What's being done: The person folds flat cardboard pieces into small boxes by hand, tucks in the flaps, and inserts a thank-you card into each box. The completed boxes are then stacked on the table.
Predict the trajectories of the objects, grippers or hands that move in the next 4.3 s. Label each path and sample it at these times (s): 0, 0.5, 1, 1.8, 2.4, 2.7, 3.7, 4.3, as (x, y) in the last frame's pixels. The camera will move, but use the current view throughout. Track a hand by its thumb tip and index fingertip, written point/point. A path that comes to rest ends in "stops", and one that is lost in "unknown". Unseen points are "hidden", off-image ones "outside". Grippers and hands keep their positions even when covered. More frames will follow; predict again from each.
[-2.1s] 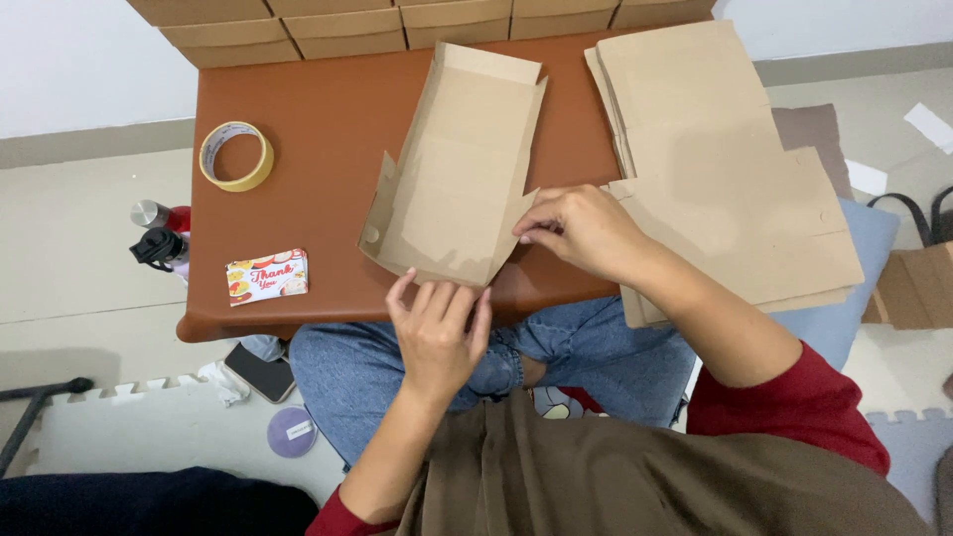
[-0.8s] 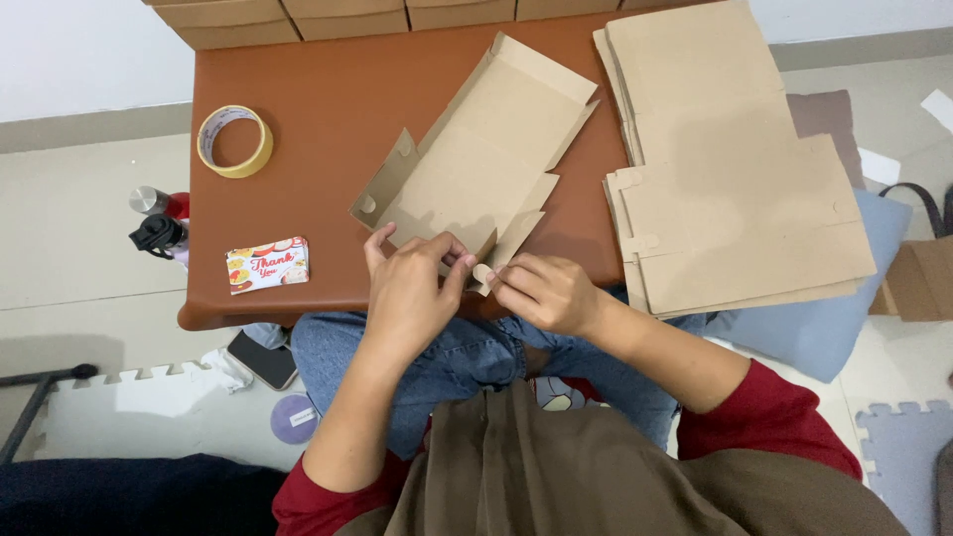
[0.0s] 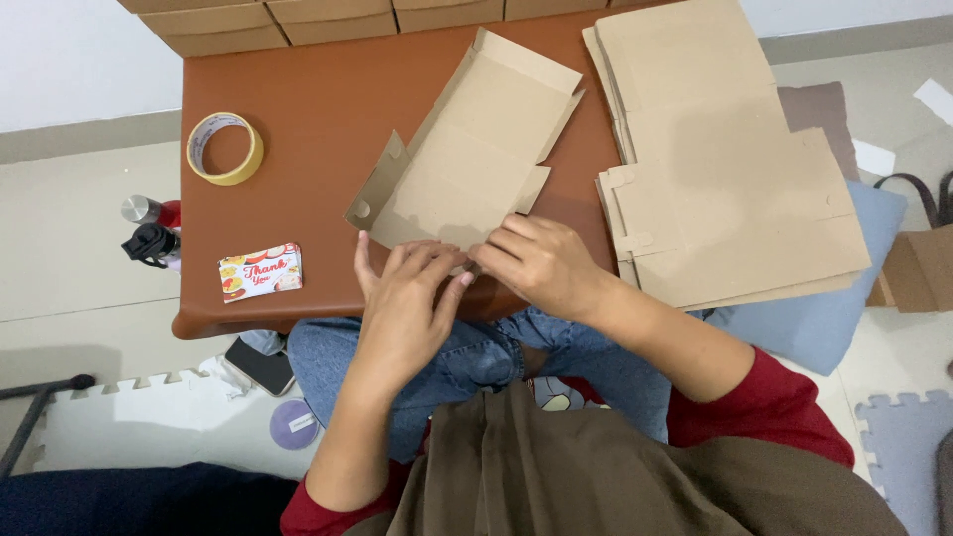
brown cardboard box with hinged lid: (466, 156) (463, 157) (461, 162) (459, 177) (457, 167) stops
left hand: (473, 276)/(467, 266) (460, 286)/(456, 278) (437, 291)/(434, 286) (452, 255)/(457, 259) (457, 253)/(454, 257) (464, 260)/(466, 260) (460, 247)/(460, 260) (456, 257)/(443, 248)
right hand: (469, 260)/(486, 260) (463, 265)/(474, 257) (527, 229)/(496, 192) (506, 227)/(514, 222) (466, 232)/(473, 233) (461, 234)/(473, 239) (467, 230)/(467, 240) (471, 238)/(453, 236)

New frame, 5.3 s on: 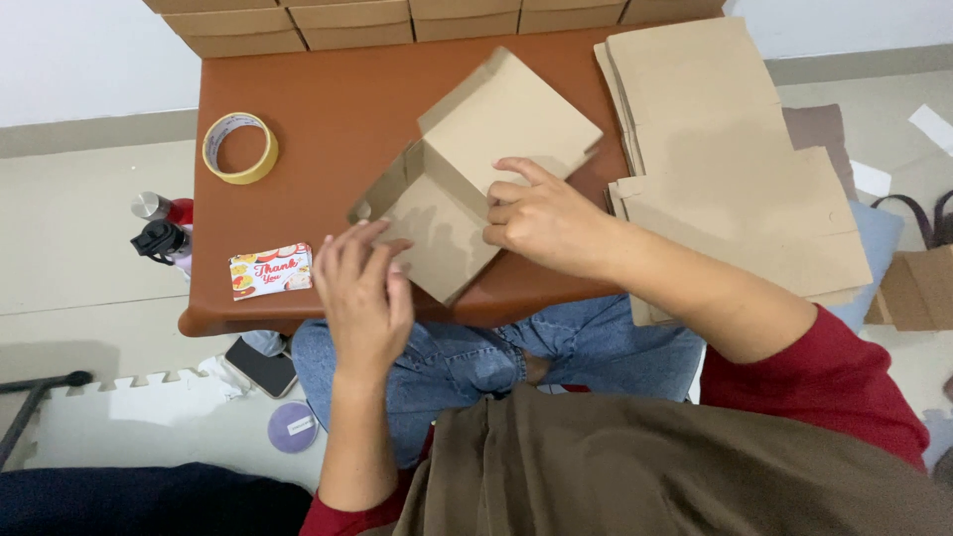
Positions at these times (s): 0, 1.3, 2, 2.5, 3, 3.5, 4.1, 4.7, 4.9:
brown cardboard box with hinged lid: (469, 176) (469, 191) (471, 193) (476, 186) (470, 190) (474, 193) (485, 199) (495, 198) (496, 198)
left hand: (395, 263)/(411, 253) (487, 253)/(484, 254) (494, 254)/(491, 254) (501, 267)/(499, 256) (490, 265)/(488, 254) (421, 302)/(412, 241) (430, 303)/(429, 301) (461, 306)/(457, 299) (461, 306)/(459, 300)
right hand: (498, 228)/(503, 235) (525, 275)/(527, 270) (509, 272)/(515, 289) (517, 251)/(522, 264) (513, 257)/(509, 252) (518, 250)/(510, 248) (498, 287)/(490, 260) (476, 307)/(477, 317) (474, 304)/(475, 313)

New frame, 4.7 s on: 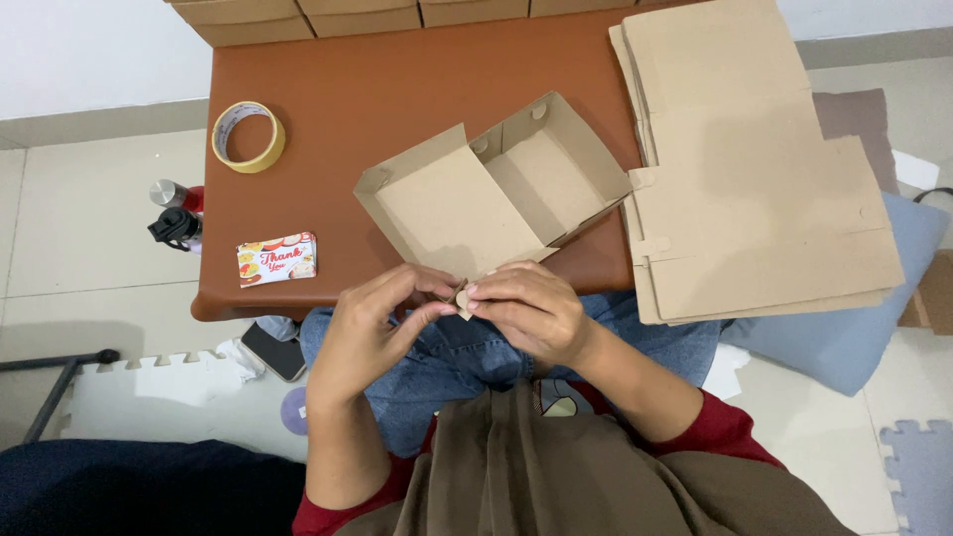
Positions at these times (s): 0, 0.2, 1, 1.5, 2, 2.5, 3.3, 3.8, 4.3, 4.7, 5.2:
brown cardboard box with hinged lid: (491, 194) (493, 194) (493, 192) (490, 191) (491, 188) (526, 191) (569, 158) stops
left hand: (455, 303)/(451, 297) (455, 304)/(454, 297) (459, 299)/(458, 304) (456, 310)/(454, 300) (468, 315)/(466, 301) (441, 279)/(472, 272) (580, 264)/(576, 272) (579, 264)/(575, 277) (581, 261)/(574, 277) (593, 260)/(587, 269) (594, 252)/(597, 252)
right hand: (470, 305)/(471, 315) (468, 302)/(470, 311) (468, 303)/(466, 311) (468, 290)/(472, 299) (472, 294)/(470, 298) (621, 269)/(606, 281) (606, 252)/(600, 251) (603, 260)/(599, 259) (605, 260)/(604, 268) (587, 282)/(600, 263) (600, 266)/(613, 255)

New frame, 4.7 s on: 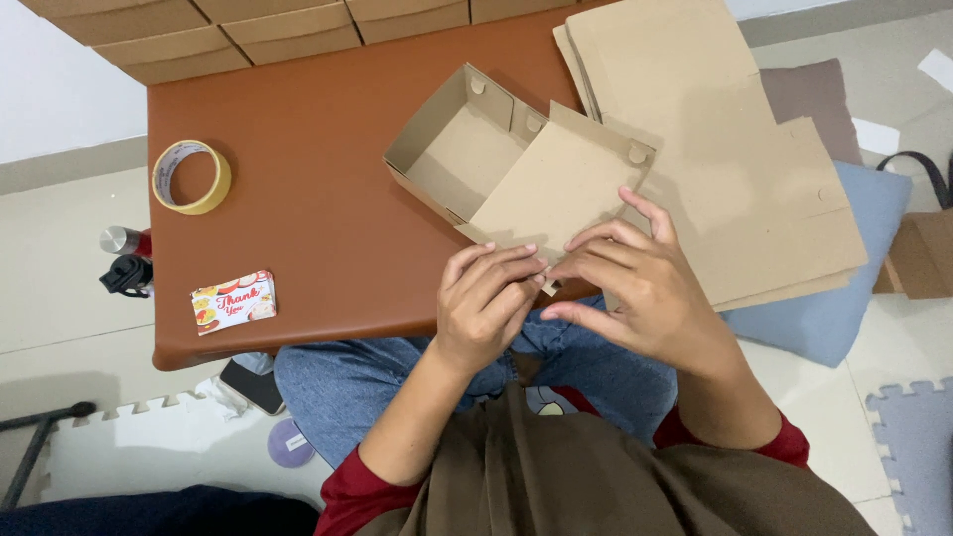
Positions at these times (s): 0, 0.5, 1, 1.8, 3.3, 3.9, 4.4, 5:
brown cardboard box with hinged lid: (514, 171) (510, 172) (488, 179) (442, 160) stops
thank-you card: (232, 302) (232, 302) (232, 302) (232, 302) (229, 301) (287, 315) (444, 216) (449, 226)
left hand: (545, 276)/(540, 286) (544, 269)/(548, 268) (529, 278)/(512, 242) (415, 280)/(418, 283) (207, 317)/(210, 308) (244, 350)/(251, 344) (411, 234)/(413, 245) (416, 246)/(420, 255)
right hand: (540, 300)/(551, 280) (552, 282)/(565, 270) (598, 228)/(594, 243) (499, 275)/(501, 273) (263, 305)/(261, 304) (330, 347)/(315, 323) (489, 237)/(481, 239) (474, 250)/(486, 256)

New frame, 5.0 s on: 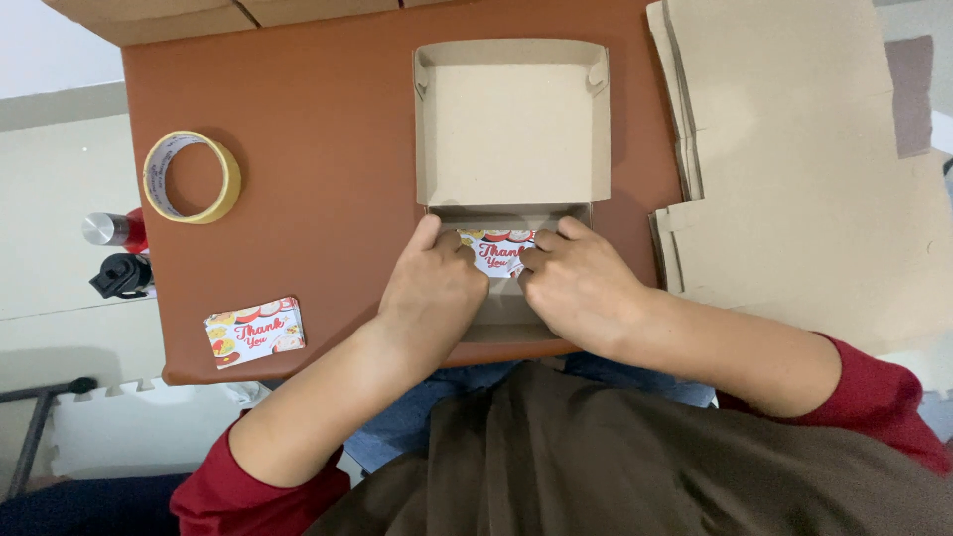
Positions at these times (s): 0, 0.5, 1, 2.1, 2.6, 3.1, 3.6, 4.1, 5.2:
brown cardboard box with hinged lid: (511, 194) (511, 194) (506, 189) (514, 267) (512, 273) (510, 266) (511, 265) (545, 266) outside
left hand: (462, 277)/(465, 286) (423, 176)/(400, 172) (398, 197)/(410, 190) (415, 272)/(425, 238) (446, 352)/(447, 333) (457, 343)/(452, 334) (463, 335)/(450, 337) (485, 328)/(474, 326) outside
right hand: (526, 281)/(539, 287) (599, 171)/(632, 135) (605, 180)/(596, 145) (603, 235)/(582, 209) (604, 327)/(592, 300) (590, 323)/(586, 313) (590, 318)/(591, 314) (627, 314)/(625, 309) outside

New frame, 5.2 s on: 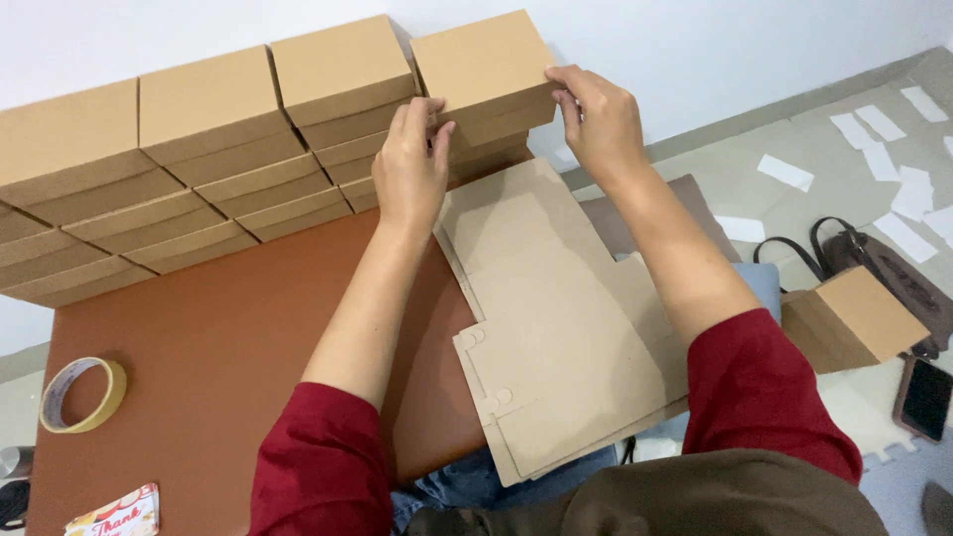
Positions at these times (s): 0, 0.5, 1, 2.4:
brown cardboard box with hinged lid: (484, 71) (465, 55) (462, 46) hidden
left hand: (447, 126)/(440, 112) (406, 90)/(413, 79) (442, 100)/(417, 52) (382, 432)/(381, 389)
right hand: (567, 92)/(550, 77) (542, 67)/(520, 41) (529, 102)/(522, 27) (391, 433)/(387, 386)

